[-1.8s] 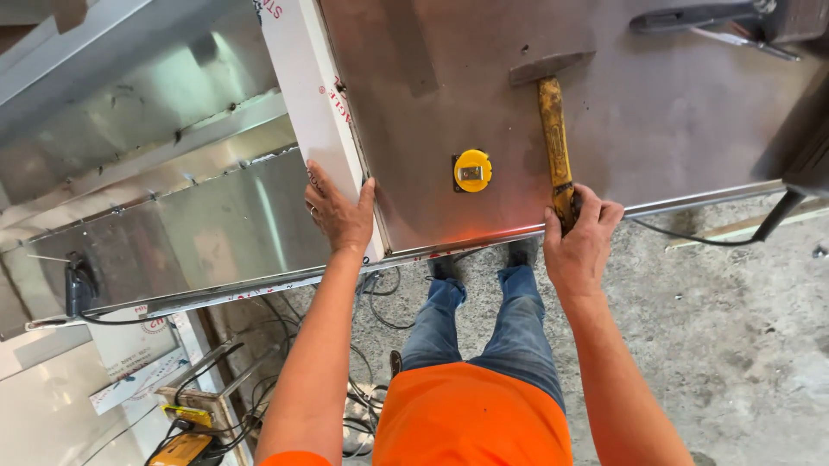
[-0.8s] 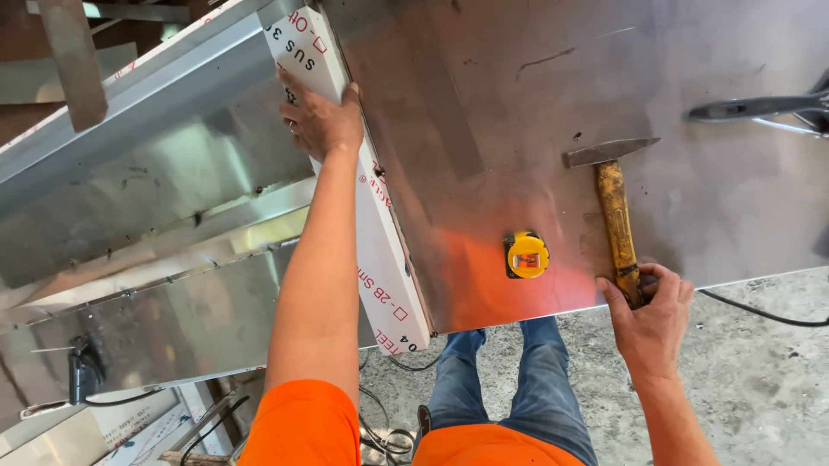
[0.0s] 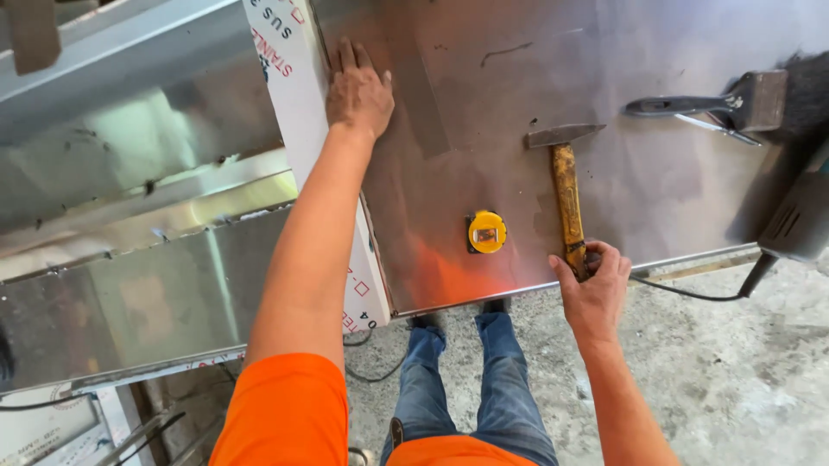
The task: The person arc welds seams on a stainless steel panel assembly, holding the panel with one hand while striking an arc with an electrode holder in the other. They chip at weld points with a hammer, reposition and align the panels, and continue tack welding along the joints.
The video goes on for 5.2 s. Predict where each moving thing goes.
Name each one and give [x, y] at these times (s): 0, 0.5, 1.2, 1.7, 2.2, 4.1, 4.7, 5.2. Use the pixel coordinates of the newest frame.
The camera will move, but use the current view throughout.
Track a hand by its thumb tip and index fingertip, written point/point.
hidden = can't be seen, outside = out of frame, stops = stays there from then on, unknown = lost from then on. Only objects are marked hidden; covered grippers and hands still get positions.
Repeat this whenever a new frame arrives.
hammer with worn yellow handle: [566, 194] [570, 204] [567, 198] [565, 210] [563, 237] stops
left hand: [384, 72]/[354, 45] [387, 72]/[371, 61] [270, 137]/[247, 125] [350, 441]/[347, 450] [256, 330]/[218, 309] [231, 311]/[194, 295] outside outside
right hand: [551, 260]/[587, 248] [555, 264]/[591, 250] [556, 250]/[591, 240] [566, 237]/[605, 224] [510, 365]/[539, 350] unknown

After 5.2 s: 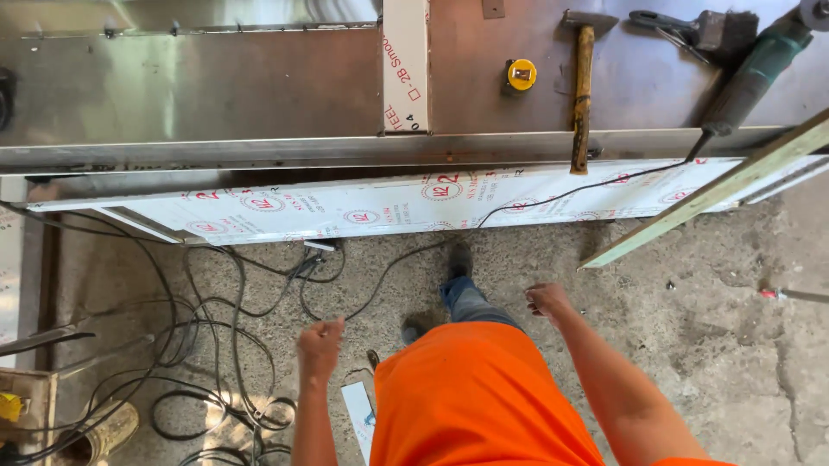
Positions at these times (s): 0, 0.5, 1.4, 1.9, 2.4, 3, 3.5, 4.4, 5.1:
black welding electrode holder with rod: [5, 98] [5, 98] [5, 98] outside outside [305, 230] [597, 130] [629, 96] [704, 97]
left hand: [339, 319]/[338, 329] [345, 425]/[345, 437] [70, 171]/[48, 169] outside outside [324, 246]/[309, 247] [500, 121]/[486, 128] [531, 86]/[515, 46] [591, 48]/[571, 40]

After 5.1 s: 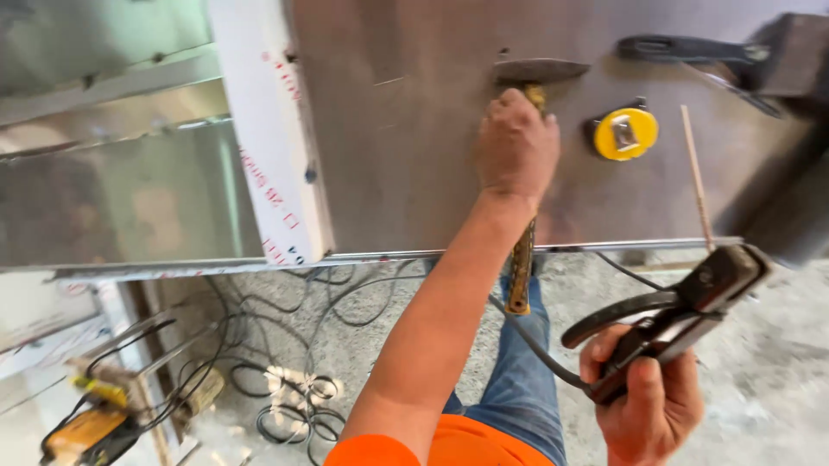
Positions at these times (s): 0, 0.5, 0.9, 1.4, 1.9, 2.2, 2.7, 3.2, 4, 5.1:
hammer with worn yellow handle: [528, 175] [222, 147] [206, 216] [209, 195] stops
black welding electrode holder with rod: [674, 321] [564, 294] [442, 271] [403, 238] [365, 196] [371, 199] [353, 194] stops
left hand: [552, 111]/[516, 104] [245, 148]/[227, 123] [275, 156]/[255, 162] [303, 171]/[277, 172] [301, 170]/[276, 176] stops
right hand: [650, 365]/[634, 334] [564, 336]/[555, 301] [461, 326]/[468, 288] [429, 293]/[444, 234] [405, 250]/[410, 195] [411, 252]/[418, 196] [400, 249]/[405, 195] stops

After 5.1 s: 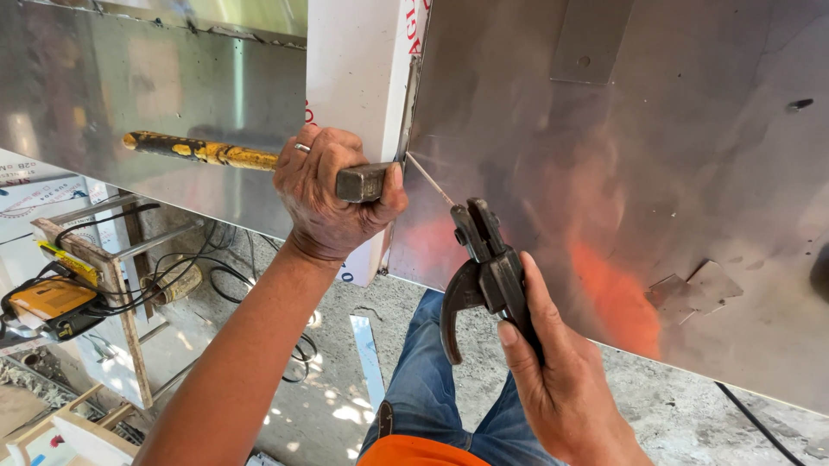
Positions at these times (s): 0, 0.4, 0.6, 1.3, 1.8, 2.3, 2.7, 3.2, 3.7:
hammer with worn yellow handle: [251, 157] [252, 156] [253, 158] [252, 156] [251, 156] [253, 159] [256, 163] [246, 170] [236, 222]
black welding electrode holder with rod: [500, 278] [498, 278] [500, 280] [500, 280] [509, 279] [498, 291] [509, 301] [513, 379] [470, 464]
left hand: [399, 162]/[357, 169] [399, 163]/[356, 167] [400, 161]/[358, 166] [400, 161]/[361, 162] [399, 160]/[362, 163] [399, 157]/[357, 163] [397, 156]/[355, 164] [400, 150]/[354, 152] [358, 193]/[318, 186]
right hand: [507, 332]/[532, 257] [505, 333]/[530, 258] [505, 333]/[531, 259] [508, 336]/[536, 262] [511, 331]/[545, 261] [502, 342]/[534, 273] [507, 353]/[542, 287] [480, 416]/[543, 381] outside/[492, 465]

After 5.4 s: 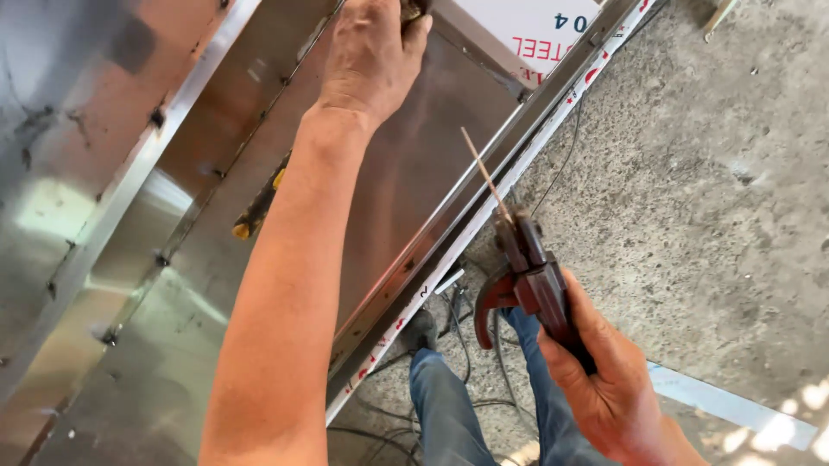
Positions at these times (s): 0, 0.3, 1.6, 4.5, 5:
hammer with worn yellow handle: [266, 201] hidden [278, 149] hidden hidden
black welding electrode holder with rod: [538, 287] [517, 272] [446, 170] [596, 184] [488, 180]
left hand: [428, 20]/[405, 3] [396, 21]/[403, 12] [393, 26]/[395, 20] unknown
right hand: [549, 345]/[572, 277] [516, 327]/[546, 266] [455, 228]/[477, 161] [614, 238]/[621, 164] [503, 238]/[520, 160]

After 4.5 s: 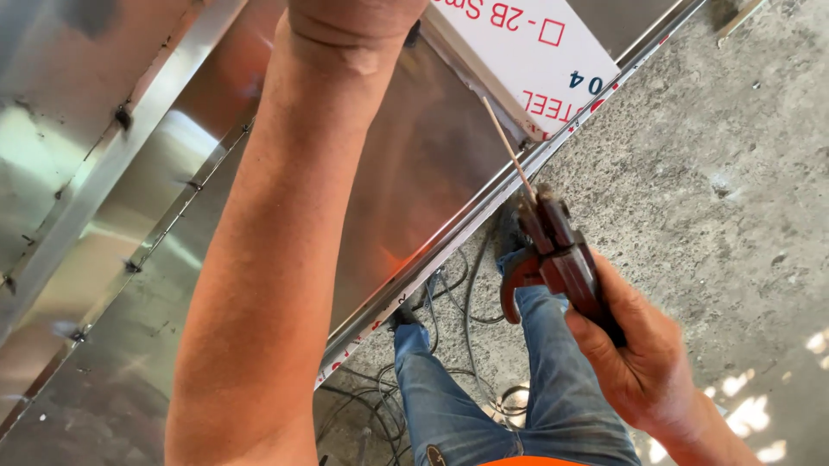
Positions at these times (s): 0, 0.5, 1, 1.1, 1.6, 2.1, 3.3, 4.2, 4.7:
hammer with worn yellow handle: hidden hidden hidden hidden [444, 128] [448, 202] [424, 213] [141, 69] [285, 13]
black welding electrode holder with rod: [566, 265] [465, 247] [551, 297] [620, 285] outside outside outside [505, 286] [457, 199]
right hand: [574, 320]/[591, 252] [473, 301]/[497, 242] [549, 337]/[587, 287] [610, 326]/[650, 271] outside outside outside [508, 332]/[510, 285] [461, 257]/[480, 196]

